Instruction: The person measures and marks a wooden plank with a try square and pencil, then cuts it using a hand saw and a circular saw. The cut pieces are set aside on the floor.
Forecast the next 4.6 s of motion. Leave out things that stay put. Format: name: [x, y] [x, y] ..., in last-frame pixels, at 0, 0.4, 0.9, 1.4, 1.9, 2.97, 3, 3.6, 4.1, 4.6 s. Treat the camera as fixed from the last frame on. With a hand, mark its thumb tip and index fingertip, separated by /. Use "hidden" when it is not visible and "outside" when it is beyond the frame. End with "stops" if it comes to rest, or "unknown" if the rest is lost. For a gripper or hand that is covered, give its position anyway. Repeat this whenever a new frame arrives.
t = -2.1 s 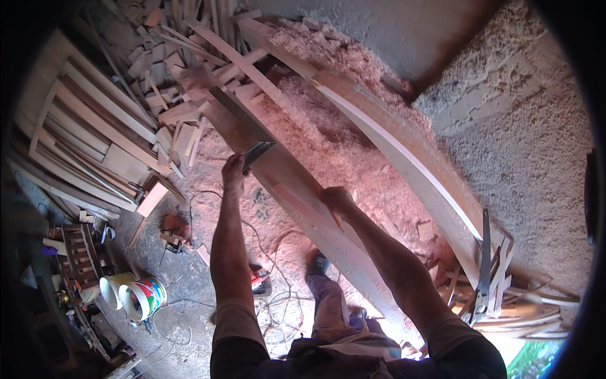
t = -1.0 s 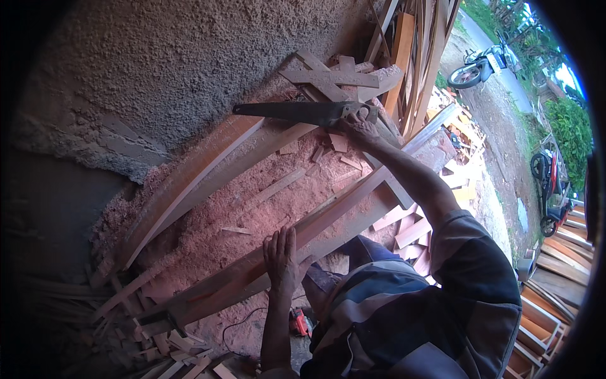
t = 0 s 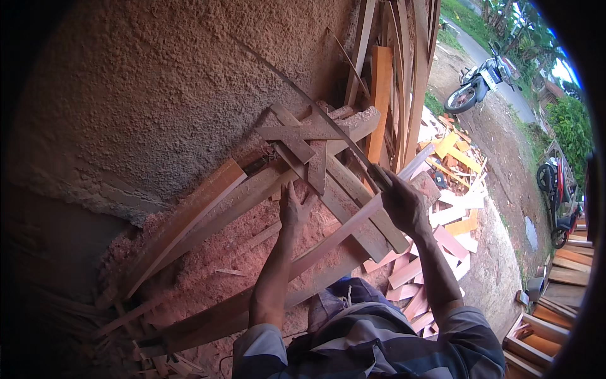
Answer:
hand saw: [317, 112] [452, 138] [490, 151] [487, 160] [460, 153] [180, 265] [176, 270] [187, 297] [150, 285] [144, 284]
cross-shaped wooden template: [305, 140] [304, 138] [251, 100] [193, 187] [167, 221] [96, 313] [93, 314] [43, 269] hidden [18, 195]
left hand: [314, 199]/[289, 182] [310, 181]/[290, 163] [253, 147]/[271, 134] [222, 216]/[199, 217] [182, 238]/[167, 242] [131, 332]/[131, 329] [128, 335]/[128, 331] [71, 312]/[73, 300] [32, 246]/[38, 234] [34, 231]/[39, 220]
right hand: [387, 194]/[382, 170] [451, 235]/[460, 214] [459, 238]/[468, 223] [460, 236]/[467, 226] [447, 241]/[451, 230] [259, 284]/[237, 269] [251, 289]/[231, 275] [222, 309]/[212, 293] [202, 319]/[196, 303] [189, 319]/[187, 305]

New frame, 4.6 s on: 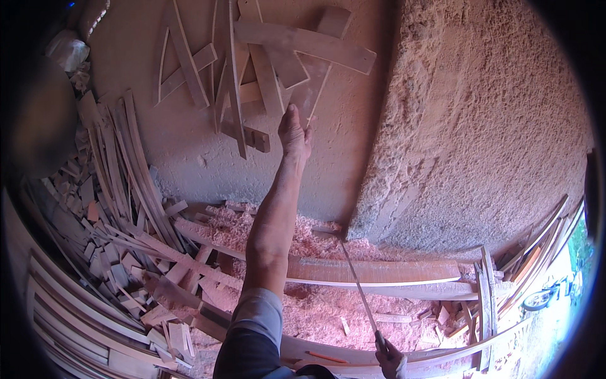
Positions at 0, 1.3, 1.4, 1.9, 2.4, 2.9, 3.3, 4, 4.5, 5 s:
hand saw: [364, 298] [356, 299] [358, 299] [361, 298] [387, 302] [496, 354] [502, 378] [512, 352] [508, 363] [504, 367]
long orange-brown wooden plank: [417, 358] [417, 358] [417, 358] [417, 358] [417, 358] [443, 352] [457, 344] [462, 348] [466, 347] [471, 346]
cross-shaped wooden template: [305, 52] [252, 53] [253, 45] [253, 47] hidden hidden hidden hidden hidden hidden
left hand: [291, 104]/[296, 106] [251, 92]/[257, 105] [250, 82]/[249, 90] [252, 88]/[253, 106] [326, 224]/[319, 209] [405, 366]/[416, 345] [426, 358]/[429, 344] [443, 359]/[444, 348] [481, 342]/[488, 329] [484, 340]/[490, 329]
right hand: [377, 353]/[383, 341] [369, 350]/[376, 340] [370, 350]/[378, 340] [372, 348]/[377, 339] [383, 357]/[391, 343] outside outside outside/[512, 376] outside outside

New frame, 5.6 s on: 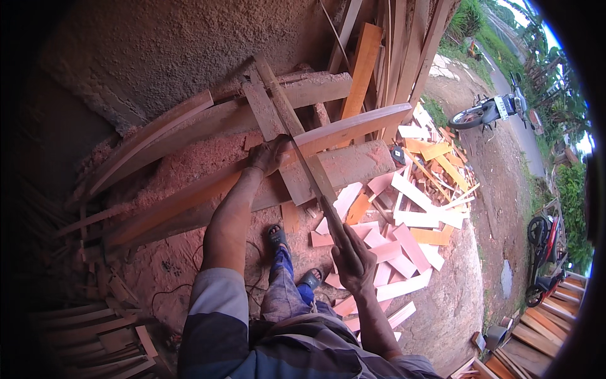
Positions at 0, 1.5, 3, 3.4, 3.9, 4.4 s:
hand saw: [317, 191] [317, 185] [306, 166] [295, 146] stops
left hand: [285, 156]/[285, 139] [284, 157]/[283, 138] [277, 161]/[267, 149] stops
right hand: [334, 252]/[344, 229] [329, 235]/[340, 209] [327, 229]/[335, 206] [308, 189]/[317, 165] [307, 187]/[315, 166] [309, 193]/[316, 170]

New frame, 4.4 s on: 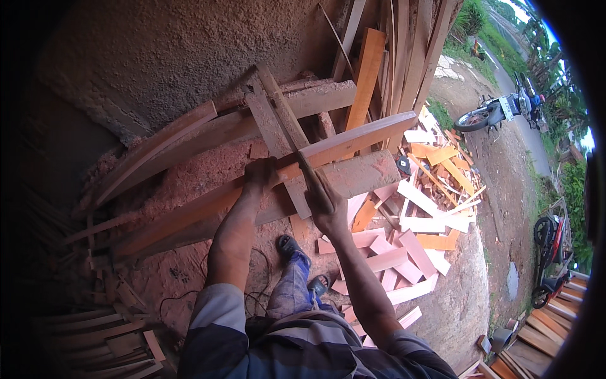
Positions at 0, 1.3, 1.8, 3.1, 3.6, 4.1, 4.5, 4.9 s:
hand saw: [301, 159] [319, 198] [315, 191] [314, 192] [322, 211] [328, 217] [325, 213] [311, 184]
right hand: [314, 209]/[321, 187] [339, 260]/[346, 240] [333, 248]/[341, 226] [326, 237]/[333, 214] [338, 260]/[345, 239] [349, 280]/[354, 260] [343, 273]/[353, 248] [321, 230]/[328, 206]

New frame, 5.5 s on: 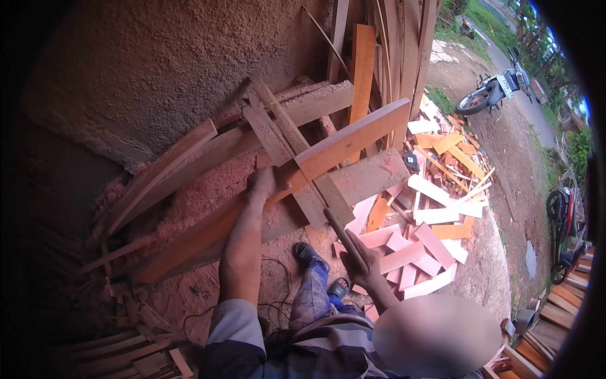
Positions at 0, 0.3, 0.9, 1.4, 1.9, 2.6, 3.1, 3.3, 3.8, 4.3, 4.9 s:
hand saw: [320, 199] [306, 181] [297, 170] [305, 174] [310, 187] [298, 167] [295, 166] [328, 208] [399, 179] [376, 163] [372, 178]
long orange-brown wooden plank: [262, 189] [262, 193] [258, 192] [267, 194] [257, 188] [254, 184] [253, 182] [263, 182] [272, 181] [279, 192] [298, 190]
left hand: [288, 186]/[276, 175] [288, 189]/[275, 178] [287, 187]/[274, 179] [290, 188]/[277, 177] [286, 187]/[274, 178] [280, 186]/[270, 174] [283, 188]/[272, 176] [286, 183]/[275, 171] [284, 178]/[265, 159] [263, 211]/[261, 176] [299, 205]/[290, 171]
right hand: [342, 255]/[347, 232] [323, 226]/[327, 203] [314, 214]/[317, 191] [324, 219]/[328, 196] [329, 234]/[333, 211] [316, 225]/[319, 197] [315, 221]/[317, 194] [361, 281]/[372, 257] [405, 271]/[423, 253] [389, 228]/[404, 213] [386, 246]/[401, 226]

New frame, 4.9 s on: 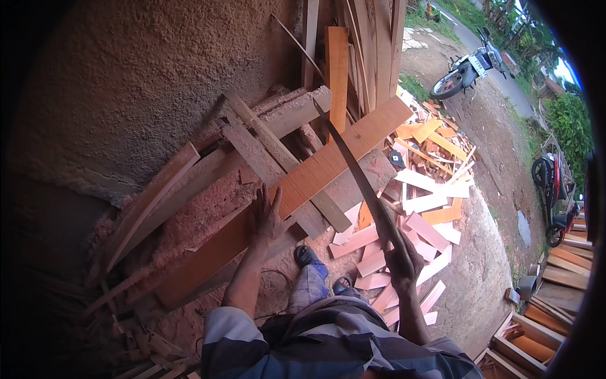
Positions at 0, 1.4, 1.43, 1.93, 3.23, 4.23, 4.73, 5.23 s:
hand saw: [365, 188] [147, 253] [145, 250] [119, 261] [105, 323] stops
long orange-brown wooden plank: [286, 199] [276, 215] stops
black try square: hidden [137, 320] [137, 320] [137, 320] [142, 316] [117, 327] [116, 340] [113, 347]
left hand: [293, 218]/[280, 187] [206, 315]/[204, 310] [210, 323]/[209, 319] [269, 350]/[272, 350] [156, 313]/[145, 315] [138, 337]/[137, 331] [136, 341]/[133, 338] [135, 344]/[132, 341]
right hand: [387, 251]/[398, 230] [210, 248]/[189, 244] [205, 242]/[186, 239] [157, 244]/[146, 245] [124, 319]/[120, 322] [45, 235]/[50, 232] [22, 192]/[23, 186] [17, 176]/[18, 171]

